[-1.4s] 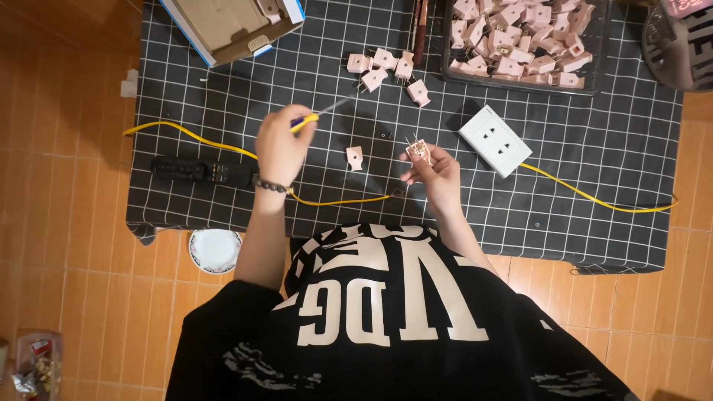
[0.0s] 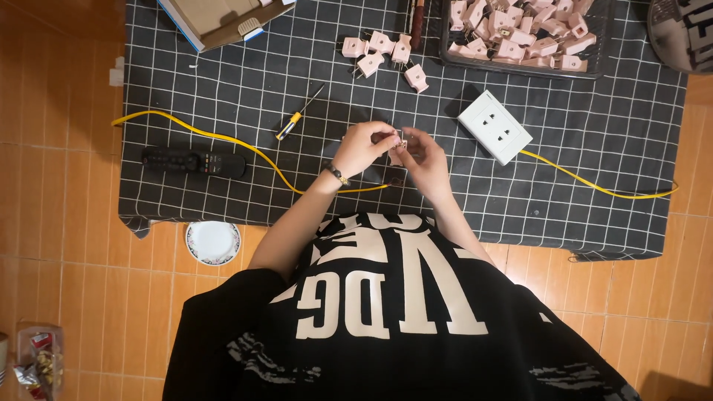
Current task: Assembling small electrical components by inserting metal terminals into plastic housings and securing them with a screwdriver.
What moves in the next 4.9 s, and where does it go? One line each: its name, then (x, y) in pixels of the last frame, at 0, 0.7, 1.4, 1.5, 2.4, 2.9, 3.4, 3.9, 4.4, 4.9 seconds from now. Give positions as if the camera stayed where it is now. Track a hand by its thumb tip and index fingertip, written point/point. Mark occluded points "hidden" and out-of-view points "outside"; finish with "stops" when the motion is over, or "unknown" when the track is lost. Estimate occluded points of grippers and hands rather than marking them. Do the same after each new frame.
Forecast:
small brass terminal pin: hidden hidden (407, 138) (408, 139) (431, 136) (425, 136) (424, 137) (410, 143) (410, 142) (405, 146)
left hand: (397, 139)/(397, 133) (395, 134)/(399, 133) (369, 128)/(371, 123) (338, 131)/(339, 124) (390, 148)/(392, 143) (385, 188)/(378, 183) (397, 151)/(403, 145) (396, 148)/(399, 143) (397, 150)/(396, 147) (390, 149)/(392, 146)
right hand: (396, 150)/(400, 132) (405, 144)/(404, 137) (407, 141)/(404, 139) (411, 139)/(409, 136) (437, 133)/(434, 131) (433, 133)/(429, 130) (434, 135)/(431, 132) (420, 140)/(418, 138) (409, 143)/(410, 140) (406, 148)/(409, 142)

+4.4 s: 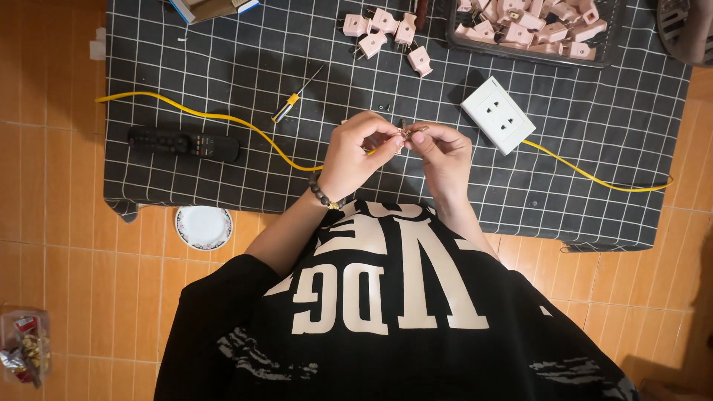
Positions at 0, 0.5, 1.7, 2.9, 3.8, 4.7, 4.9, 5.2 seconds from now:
small brass terminal pin: (413, 131) (408, 136) (429, 126) (410, 138) (411, 136) (401, 138) (399, 143) (390, 145)
left hand: (401, 140)/(400, 137) (394, 139)/(396, 136) (385, 173)/(384, 172) (397, 140)/(405, 133) (398, 140)/(406, 135) (398, 144)/(400, 141) (394, 146)/(399, 142) (385, 145)/(389, 142)
right hand: (413, 133)/(414, 129) (409, 137)/(412, 131) (432, 126)/(430, 124) (406, 139)/(409, 134) (409, 139)/(411, 137) (401, 149)/(406, 148) (399, 156)/(399, 158) (391, 155)/(386, 161)

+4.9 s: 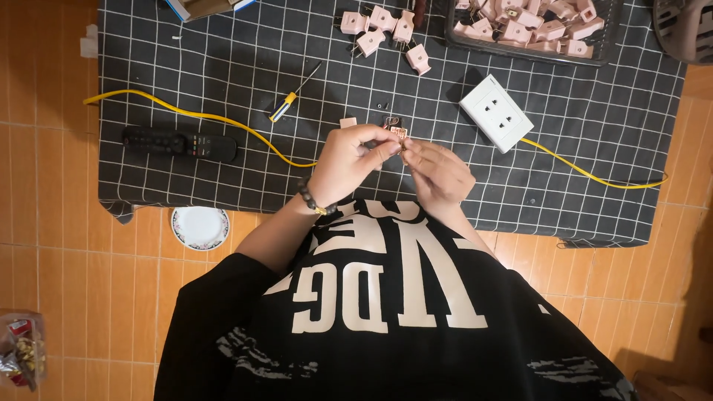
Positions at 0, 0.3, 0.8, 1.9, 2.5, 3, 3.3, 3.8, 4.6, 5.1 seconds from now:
yellow and blue screwdriver: (294, 95) (294, 95) (294, 95) (294, 93) (351, 130) (361, 136) (366, 137) (373, 133) (368, 137) (298, 78)
small brass terminal pin: (401, 141) (392, 144) (409, 141) (427, 135) (426, 140) (423, 142) (421, 140) (420, 140) (409, 145) (415, 133)
left hand: (396, 144)/(400, 140) (386, 144)/(391, 140) (396, 147)/(405, 142) (286, 110)/(283, 88) (348, 136)/(348, 124) (354, 144)/(357, 129) (355, 144)/(361, 134) (365, 138)/(362, 128) (364, 140)/(361, 131) (300, 86)/(289, 81)
right hand: (401, 154)/(401, 156) (393, 153)/(389, 159) (402, 144)/(405, 142) (431, 133)/(432, 134) (431, 138)/(432, 140) (428, 140)/(431, 141) (426, 139)/(429, 140) (423, 141)/(426, 139) (412, 145)/(414, 142) (421, 134)/(421, 133)

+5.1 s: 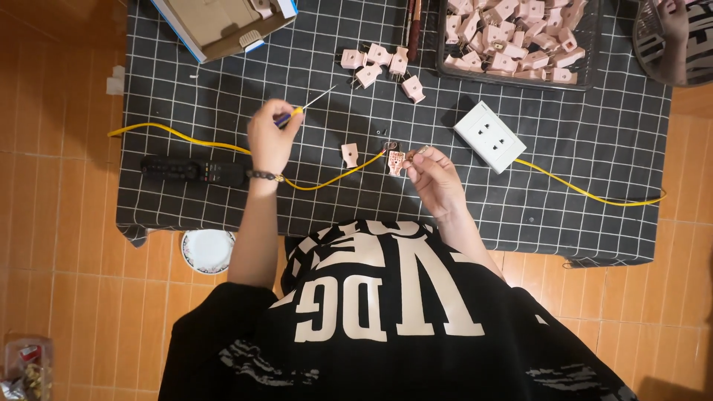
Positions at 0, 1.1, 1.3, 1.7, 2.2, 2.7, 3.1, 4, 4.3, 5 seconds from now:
yellow and blue screwdriver: (301, 109) (303, 124) stops
left hand: (304, 116)/(293, 112) (396, 167)/(402, 163) (390, 169)/(395, 163) (392, 169)/(397, 162) (390, 166)/(396, 159) (391, 165)/(396, 157) (393, 162)/(396, 156) (397, 161)/(402, 162) stops
right hand: (417, 157)/(417, 156) (401, 165)/(399, 158) (398, 167)/(397, 161) (399, 167)/(398, 162) (400, 165)/(400, 161) (398, 164)/(399, 161) (401, 161)/(401, 158) (410, 159)/(410, 154) (409, 159)/(409, 156) (406, 162)/(406, 158)

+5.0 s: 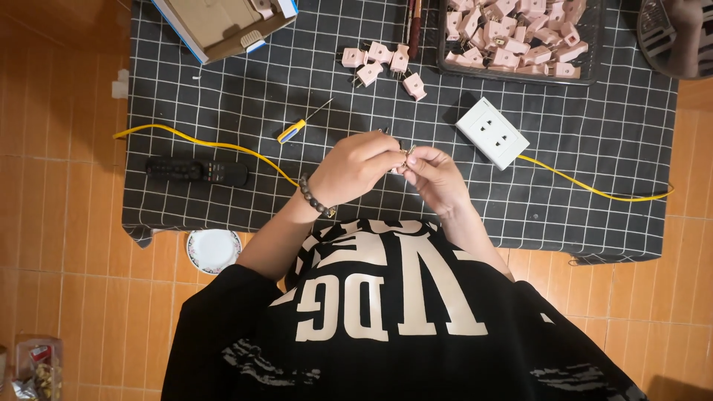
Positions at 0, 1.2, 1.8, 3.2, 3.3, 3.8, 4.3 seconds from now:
left hand: (397, 159)/(399, 162) (330, 130)/(332, 109) (394, 157)/(398, 152) (394, 160)/(398, 157) (395, 160)/(397, 156) (394, 164)/(394, 169) (390, 161)/(394, 158)

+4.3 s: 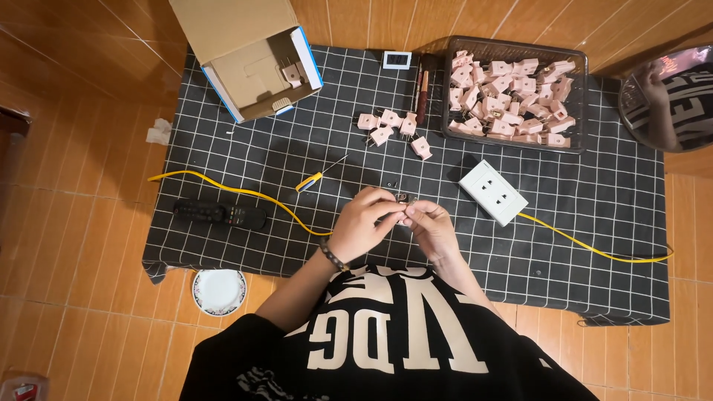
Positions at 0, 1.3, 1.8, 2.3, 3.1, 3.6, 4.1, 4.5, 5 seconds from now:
yellow and blue screwdriver: (321, 174) (377, 183) (379, 200) stops
small brass terminal pin: (407, 207) (444, 191) (439, 197) (433, 203) (417, 207) (416, 206) (425, 203) (425, 202) (419, 203)
left hand: (400, 211)/(404, 209) (357, 183)/(354, 178) (368, 197)/(370, 194) (371, 189)/(368, 191) (373, 197)/(375, 187) (372, 205)/(374, 201) (374, 202)/(375, 199) (373, 196)/(376, 194) (373, 197)/(375, 188)
right hand: (409, 209)/(409, 205) (444, 194)/(443, 187) (440, 200)/(441, 193) (431, 206)/(435, 202) (419, 209)/(421, 203) (418, 209)/(420, 204) (426, 204)/(429, 200) (426, 204)/(428, 200) (421, 206)/(423, 202)

